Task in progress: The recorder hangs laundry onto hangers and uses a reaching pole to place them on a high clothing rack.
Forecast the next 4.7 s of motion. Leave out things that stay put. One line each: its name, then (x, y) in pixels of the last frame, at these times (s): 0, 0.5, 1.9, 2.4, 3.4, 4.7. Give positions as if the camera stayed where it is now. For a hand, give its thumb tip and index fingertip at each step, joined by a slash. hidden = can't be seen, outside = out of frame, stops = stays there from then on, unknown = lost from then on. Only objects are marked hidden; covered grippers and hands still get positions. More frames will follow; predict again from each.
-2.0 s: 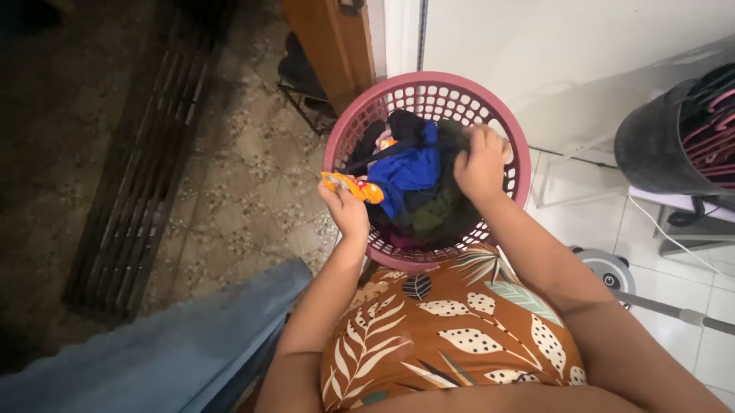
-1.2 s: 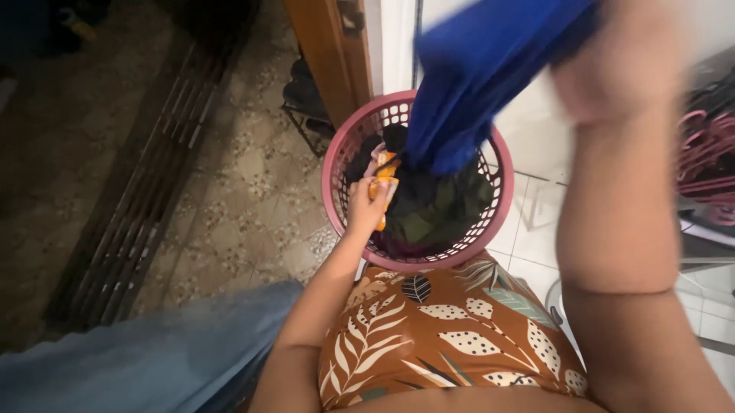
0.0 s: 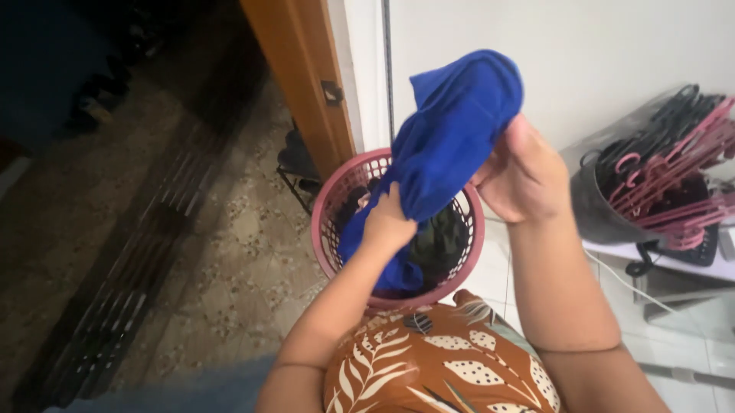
blue sleeveless shirt: (436, 155) (328, 191) (426, 223) (412, 221) (362, 194) (422, 135)
left hand: (421, 216)/(390, 182) (412, 222)/(402, 190) (419, 230)/(408, 220) (380, 195)/(391, 183) (314, 167)/(289, 115) (403, 70)/(375, 68)
right hand: (517, 130)/(459, 113) (436, 238)/(441, 205) (482, 176)/(484, 153) (461, 220)/(451, 192) (470, 193)/(453, 189) outside/(629, 6)

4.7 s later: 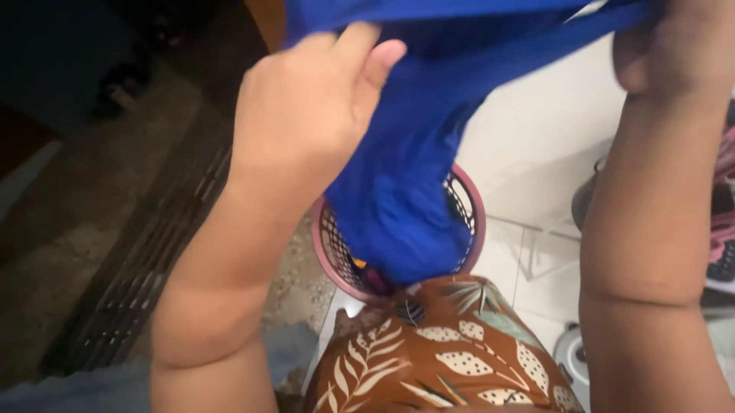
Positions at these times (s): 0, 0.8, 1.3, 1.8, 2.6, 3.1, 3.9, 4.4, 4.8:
blue sleeveless shirt: (413, 126) (410, 207) (410, 213) (413, 212) (409, 211) stops
left hand: (385, 58)/(357, 55) (480, 213)/(491, 195) (481, 213)/(483, 197) (478, 210)/(481, 197) stops
right hand: outside (633, 205)/(646, 201) (638, 191)/(653, 167) (663, 185)/(652, 175) (686, 179)/(681, 176) (717, 172)/(708, 165) (724, 156)/(734, 155) outside outside

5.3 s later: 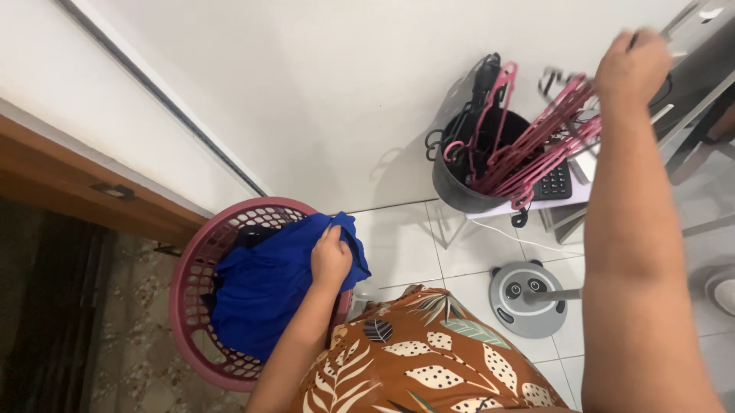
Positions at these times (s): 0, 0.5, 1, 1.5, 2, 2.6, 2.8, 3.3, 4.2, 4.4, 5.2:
blue sleeveless shirt: (273, 283) (264, 286) (151, 379) outside outside outside outside outside outside outside outside
black plastic hanger: (609, 103) (358, 227) (168, 294) outside outside outside outside outside outside outside hidden
metal reaching pole: (161, 98) (161, 98) (161, 98) (161, 98) (161, 98) (161, 98) (161, 98) (161, 98) (122, 5) (158, 4) (47, 171)
left hand: (339, 241)/(339, 227) (311, 243)/(312, 212) (102, 317)/(83, 297) outside outside outside outside outside outside outside unknown
right hand: (625, 40)/(623, 50) (349, 204)/(360, 206) (234, 323)/(219, 293) (209, 376)/(204, 365) (137, 316)/(132, 309) (125, 305)/(123, 304) (112, 306)/(119, 302) outside (180, 87)/(181, 78) (210, 71)/(206, 58) (246, 269)/(225, 249)

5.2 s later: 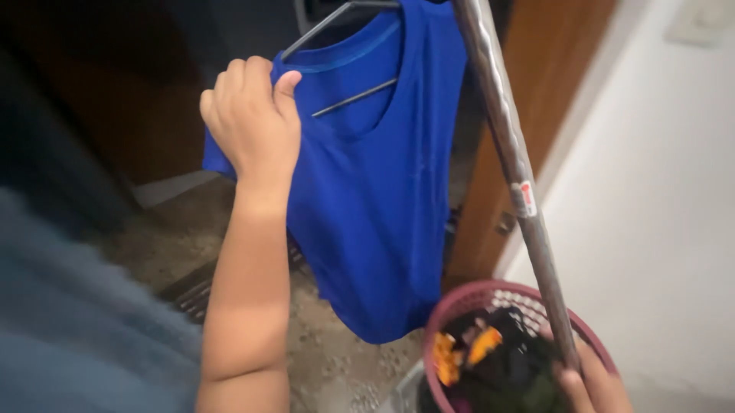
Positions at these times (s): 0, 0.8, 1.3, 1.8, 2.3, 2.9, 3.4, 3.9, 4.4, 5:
blue sleeveless shirt: (367, 172) (252, 164) (273, 171) (212, 50) (287, 15) outside outside hidden hidden hidden
black plastic hanger: (350, 34) (251, 0) outside hidden hidden hidden hidden hidden hidden hidden
metal reaching pole: (523, 195) (374, 165) (309, 132) (286, 119) (317, 94) (383, 108) (437, 96) (436, 17) outside outside
left hand: (298, 68)/(273, 76) (193, 14)/(170, 12) (204, 104)/(159, 79) (330, 289)/(318, 278) (321, 253)/(313, 242) (383, 123)/(383, 113) (410, 75)/(403, 46) (373, 98)/(368, 68) (357, 109)/(355, 84) (348, 115)/(349, 93)
right hand: (562, 372)/(553, 337) (417, 304)/(410, 283) (345, 256)/(341, 235) (247, 62)/(249, 39) (314, 180)/(315, 157) unknown

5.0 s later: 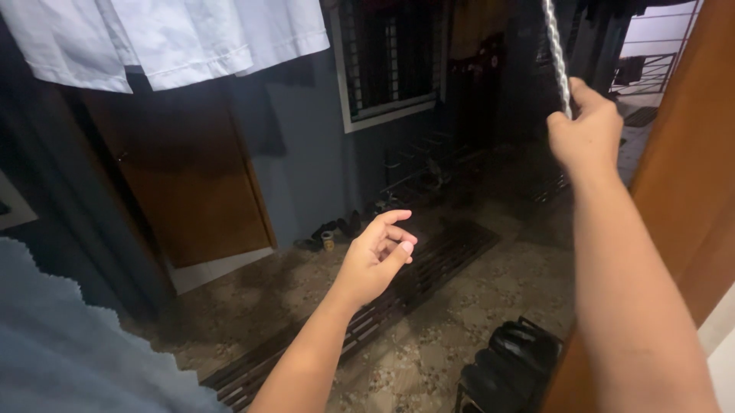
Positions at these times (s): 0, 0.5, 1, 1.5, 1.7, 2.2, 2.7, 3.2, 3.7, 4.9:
metal reaching pole: (557, 60) (572, 62) (572, 57) (556, 71) (554, 77) (553, 72) (536, 70) (547, 79) (541, 71) (535, 71)
left hand: (409, 246)/(408, 215) (391, 253)/(391, 226) (380, 260)/(381, 236) (388, 259)/(390, 236) (390, 261)/(392, 237) (380, 263)/(382, 239) (365, 267)/(367, 241) (365, 274)/(366, 248) (392, 290)/(394, 266) (328, 299)/(329, 277)
right hand: (559, 115)/(562, 79) (575, 119)/(578, 82) (574, 100)/(572, 66) (566, 139)/(565, 96) (565, 146)/(565, 101) (559, 134)/(558, 84) (538, 122)/(534, 79) (547, 140)/(539, 97) (540, 117)/(538, 75) (530, 118)/(520, 80)

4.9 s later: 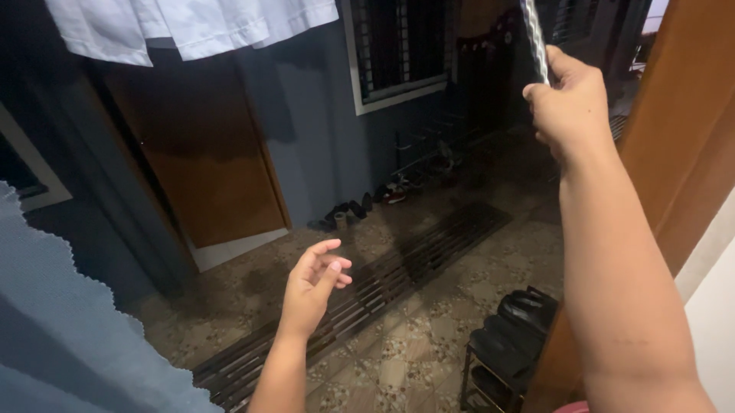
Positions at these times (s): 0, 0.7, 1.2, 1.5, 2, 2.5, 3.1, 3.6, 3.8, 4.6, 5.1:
metal reaching pole: (535, 44) (544, 109) (541, 180) (481, 218) (716, 383) outside outside outside outside stops
left hand: (337, 265)/(338, 245) (366, 263)/(368, 245) (499, 262)/(514, 251) (480, 226)/(497, 211) outside outside outside outside outside outside outside
right hand: (529, 90)/(520, 53) (543, 197)/(553, 152) (530, 387)/(538, 356) outside outside outside outside outside outside outside outside

